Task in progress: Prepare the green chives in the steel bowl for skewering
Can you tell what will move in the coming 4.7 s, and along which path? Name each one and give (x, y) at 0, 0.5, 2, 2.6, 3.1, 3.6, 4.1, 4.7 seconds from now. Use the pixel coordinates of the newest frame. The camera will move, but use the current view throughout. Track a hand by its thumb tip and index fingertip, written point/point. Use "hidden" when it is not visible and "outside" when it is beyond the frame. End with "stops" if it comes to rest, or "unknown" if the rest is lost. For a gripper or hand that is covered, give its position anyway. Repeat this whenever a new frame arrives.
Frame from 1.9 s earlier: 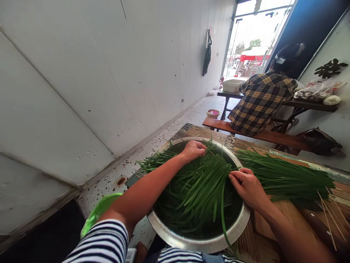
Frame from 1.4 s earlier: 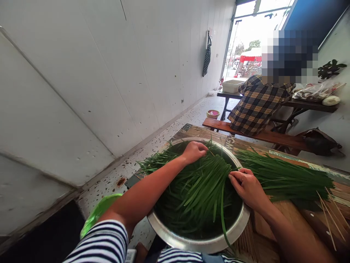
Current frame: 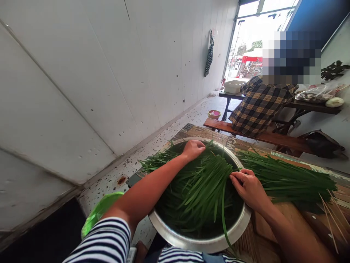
left hand: (205, 149)/(206, 148) (208, 151)/(208, 151) (211, 154)/(215, 155) (208, 152)/(210, 151) (208, 152)/(210, 151) (208, 152)/(210, 151) (208, 152)/(210, 151) (199, 169)/(202, 170)

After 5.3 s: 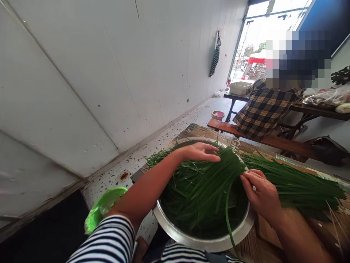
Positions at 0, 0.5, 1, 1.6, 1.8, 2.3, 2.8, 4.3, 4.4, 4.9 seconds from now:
skewer of green chives: (220, 179) (275, 165) (249, 192) (220, 179) stops
left hand: (217, 161)/(220, 153) (234, 222)/(233, 226) (203, 159)/(204, 159) (208, 163)/(209, 163) (208, 153)/(208, 156) (212, 151)/(214, 148) (216, 150)/(216, 150) (218, 155)/(221, 153) (213, 148)/(214, 148) (208, 147)/(209, 143)

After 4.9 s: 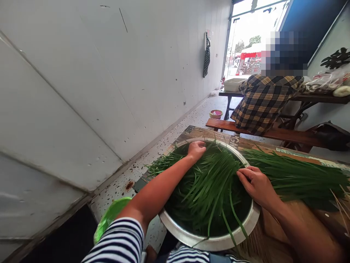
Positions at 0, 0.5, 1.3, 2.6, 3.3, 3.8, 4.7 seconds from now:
skewer of green chives: (218, 178) (218, 176) (219, 176) (227, 166) (223, 178) stops
left hand: (206, 148)/(206, 144) (214, 147)/(215, 147) (215, 149)/(216, 147) (219, 176)/(215, 174) (213, 155)/(210, 156) (211, 157)/(212, 156) (203, 161)/(206, 161)
right hand: (238, 174)/(236, 177) (237, 173)/(236, 178) (237, 173)/(236, 179) (251, 169)/(247, 168) (244, 172)/(244, 177) stops

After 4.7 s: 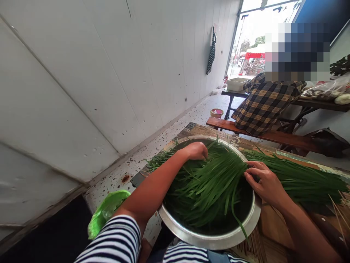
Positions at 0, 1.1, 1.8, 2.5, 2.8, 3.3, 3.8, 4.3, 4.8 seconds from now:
skewer of green chives: (223, 177) (223, 176) (222, 176) (222, 175) (222, 175) (222, 175) (223, 176) (222, 175) (246, 163)
left hand: (204, 159)/(207, 159) (211, 153)/(211, 152) (214, 151)/(219, 148) (219, 146)/(219, 145) (220, 146)/(220, 144) (220, 146)/(220, 144) (221, 147)/(222, 145) (229, 154)/(229, 150) (240, 188)/(235, 186)
right hand: (245, 173)/(244, 177) (245, 173)/(243, 176) (244, 172)/(242, 176) (244, 174)/(241, 176) (244, 174)/(241, 176) (244, 173)/(241, 176) (245, 174)/(242, 178) (246, 172)/(241, 171) (286, 162)/(276, 158)

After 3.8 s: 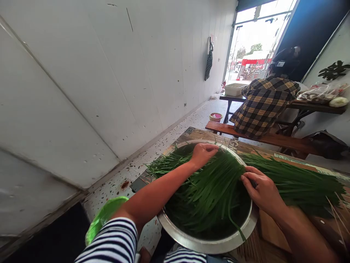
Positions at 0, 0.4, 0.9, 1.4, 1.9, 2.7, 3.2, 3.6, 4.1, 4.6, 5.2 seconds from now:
skewer of green chives: (221, 179) (220, 178) (242, 166) (269, 177) (297, 188) stops
thin bamboo skewer: hidden hidden hidden hidden hidden (254, 240) (268, 242) (272, 226) (222, 221) (250, 161) (211, 177)
heap of loose green chives: (183, 188) (183, 188) (183, 188) (183, 188) (183, 188) (190, 186) (185, 183) (181, 186) (181, 186) (181, 186) (189, 200)
left hand: (218, 151)/(220, 149) (225, 157)/(226, 153) (236, 190)/(232, 189) (237, 189)/(231, 191) (222, 183)/(222, 183) (221, 198)/(222, 169) (219, 194)/(217, 168) (238, 236)/(221, 224) outside/(220, 261) (244, 207)/(233, 177) (185, 191)/(199, 170)
right hand: (242, 177)/(240, 181) (242, 175)/(238, 174) (279, 164)/(270, 160) unknown

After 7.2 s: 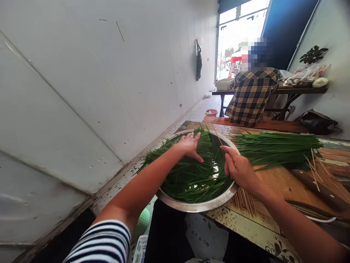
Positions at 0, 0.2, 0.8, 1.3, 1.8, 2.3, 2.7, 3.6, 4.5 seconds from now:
thin bamboo skewer: (218, 136) (218, 139) (211, 137) (212, 136) (207, 138) (207, 139) (208, 140) (212, 138) (208, 140)
left hand: (200, 163)/(198, 134) (201, 158)/(200, 133) (197, 135)/(198, 134) (201, 140)/(201, 140) (200, 133)/(201, 136) stops
right hand: (225, 155)/(220, 148) (225, 157)/(219, 151) (219, 148)/(215, 144) (220, 147)/(215, 143) (215, 150)/(210, 145) (215, 149)/(210, 145) (215, 149)/(210, 147) (216, 146)/(214, 151) (215, 151)/(213, 155)

